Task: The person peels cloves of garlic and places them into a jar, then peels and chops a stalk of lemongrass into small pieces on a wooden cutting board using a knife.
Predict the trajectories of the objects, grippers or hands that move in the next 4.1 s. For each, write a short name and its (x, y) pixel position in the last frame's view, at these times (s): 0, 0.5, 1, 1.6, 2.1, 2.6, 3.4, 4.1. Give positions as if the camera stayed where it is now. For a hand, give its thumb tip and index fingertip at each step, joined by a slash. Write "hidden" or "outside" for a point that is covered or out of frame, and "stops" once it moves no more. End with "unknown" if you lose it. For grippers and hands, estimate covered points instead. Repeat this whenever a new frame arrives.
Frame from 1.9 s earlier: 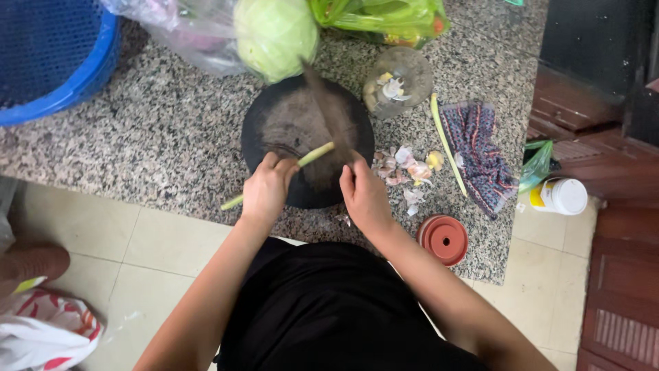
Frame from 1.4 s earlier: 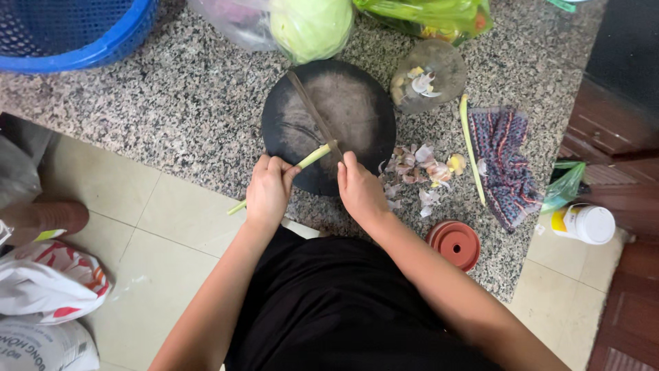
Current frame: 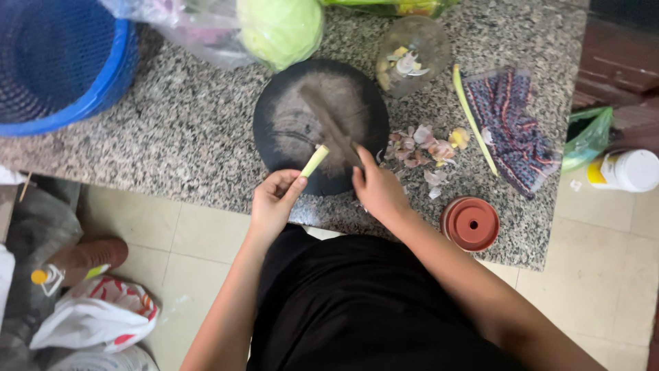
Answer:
cleaver with wooden handle: (334, 129) (388, 150) (379, 142) stops
lemongrass stalk: (295, 184) (346, 172) (365, 178) (369, 187) (371, 184) (367, 186) (363, 188) (368, 180)
left hand: (304, 180)/(303, 175) (347, 168)/(354, 159) (371, 172)/(375, 163) (377, 176)/(382, 171) (372, 165)/(383, 170) (371, 163)/(385, 169) (369, 161)/(383, 170) (377, 157)/(385, 154)
right hand: (357, 170)/(358, 147) (400, 190)/(403, 163) (410, 155)/(407, 135) (417, 145)/(398, 138) (412, 145)/(401, 129) (416, 142)/(398, 128) (411, 140)/(392, 133) (417, 135)/(396, 133)

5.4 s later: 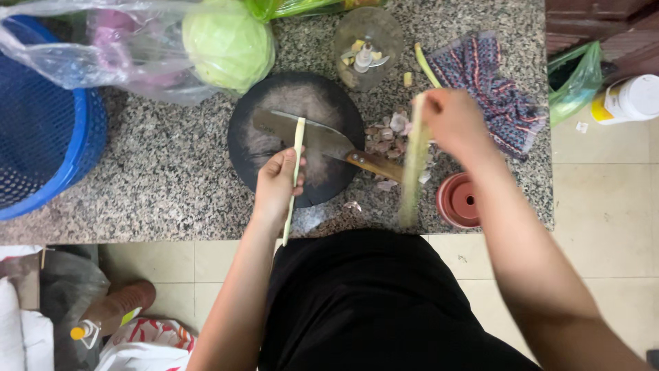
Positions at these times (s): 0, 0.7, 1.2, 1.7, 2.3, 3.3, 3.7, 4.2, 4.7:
cleaver with wooden handle: (321, 140) (290, 135) (222, 152) (220, 158) (312, 130) (473, 118) (444, 114) (312, 106) (312, 104)
lemongrass stalk: (293, 180) (251, 201) (246, 205) (244, 208) (254, 173) (357, 144) (330, 158) (280, 164) (277, 162)
left hand: (292, 153)/(302, 152) (265, 184)/(259, 180) (262, 187)/(256, 183) (259, 189)/(254, 187) (275, 161)/(265, 146) (387, 138)/(381, 135) (348, 141)/(345, 137) (308, 146)/(305, 143) (310, 146)/(310, 141)
right hand: (424, 108)/(416, 104) (339, 164)/(340, 138) (289, 174)/(295, 169) (283, 178)/(290, 173) (354, 167)/(364, 168) (449, 166)/(451, 169) (421, 168)/(421, 173) (337, 158)/(334, 137) (337, 162)/(337, 151)

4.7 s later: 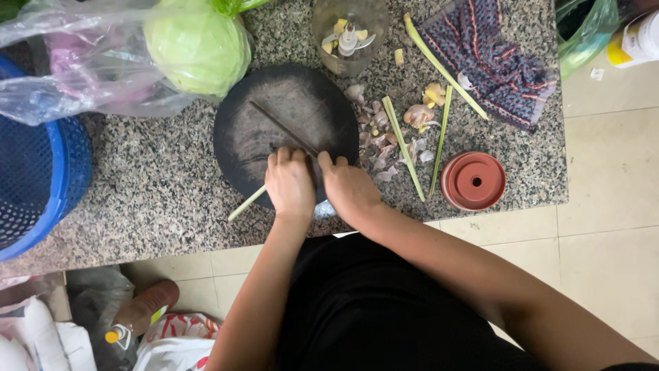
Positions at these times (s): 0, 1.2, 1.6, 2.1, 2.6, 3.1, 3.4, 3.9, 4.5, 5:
cleaver with wooden handle: (291, 135) (295, 135) (296, 135) (290, 134) (281, 123) (286, 130) (287, 130) (287, 133) (290, 140) (290, 142)
lemongrass stalk: (270, 185) (256, 162) (254, 163) (253, 164) (250, 166) (251, 167) stops
right hand: (332, 175)/(331, 163) (337, 178)/(335, 167) (335, 177)/(334, 169) (331, 175)/(329, 165) (324, 165)/(321, 154) (330, 176)/(326, 159) (328, 173)/(325, 161) (329, 175)/(326, 162) (333, 181)/(330, 168) (335, 182)/(330, 163)

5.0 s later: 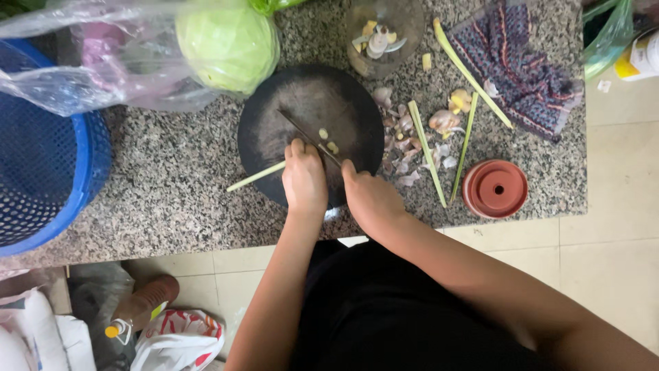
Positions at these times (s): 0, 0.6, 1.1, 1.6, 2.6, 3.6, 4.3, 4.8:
cleaver with wooden handle: (314, 141) (299, 128) (299, 128) (299, 129) (299, 131) (307, 130) (328, 129) (322, 127)
lemongrass stalk: (273, 169) (272, 168) (272, 169) (271, 168) (273, 171) (276, 171) (282, 181) (289, 158)
left hand: (312, 160)/(313, 155) (313, 161)/(313, 153) (311, 161)/(311, 153) (311, 162)/(311, 153) (313, 160)/(312, 154) (311, 161)/(314, 156) (307, 173)/(314, 158) (323, 155)/(325, 150)
right hand: (357, 184)/(353, 165) (340, 169)/(335, 146) (338, 168)/(334, 149) (341, 169)/(337, 151) (340, 171)/(338, 154) (344, 169)/(343, 156) (356, 166)/(361, 167) (362, 174)/(359, 159)

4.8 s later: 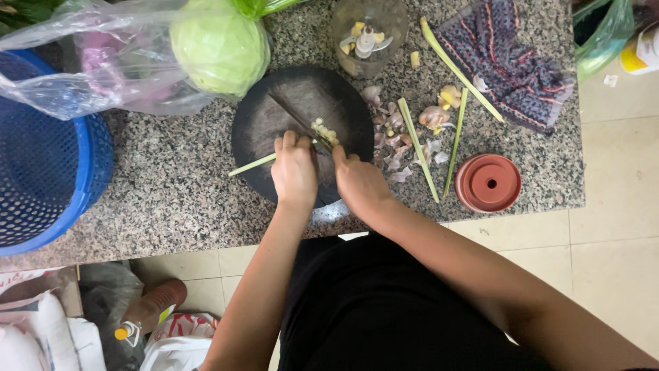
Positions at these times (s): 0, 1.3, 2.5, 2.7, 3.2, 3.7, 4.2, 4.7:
cleaver with wooden handle: (305, 125) (301, 126) (286, 121) (300, 129) (300, 134) (298, 131) (292, 125) (283, 124)
right hand: (346, 170)/(343, 155) (343, 169)/(339, 153) (331, 158)/(328, 146) (343, 174)/(341, 159) (345, 175)/(343, 165) (340, 171)/(338, 157) (334, 167)/(332, 154) (326, 159)/(324, 148)

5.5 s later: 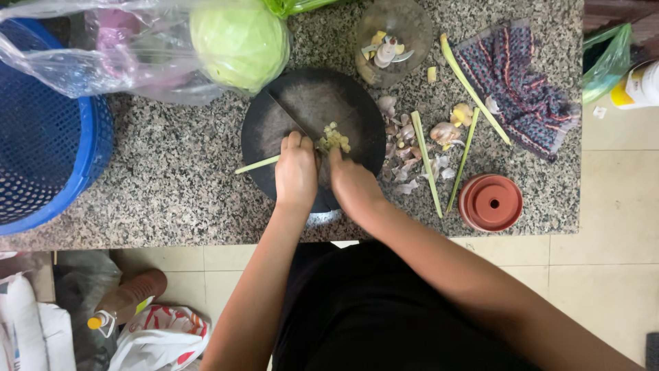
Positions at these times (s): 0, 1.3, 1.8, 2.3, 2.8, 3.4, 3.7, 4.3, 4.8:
cleaver with wooden handle: (303, 127) (323, 135) (317, 131) (312, 126) (312, 125) (315, 129) (308, 123) (314, 129) (309, 127)
lemongrass stalk: (275, 160) (287, 156) stops
right hand: (341, 172)/(339, 155) (361, 185)/(360, 176) (353, 180)/(352, 166) (350, 172)/(349, 157) (348, 165)/(347, 152) (351, 176)/(351, 156) (345, 165)/(345, 151) (349, 176)/(348, 163) (345, 171)/(345, 161)

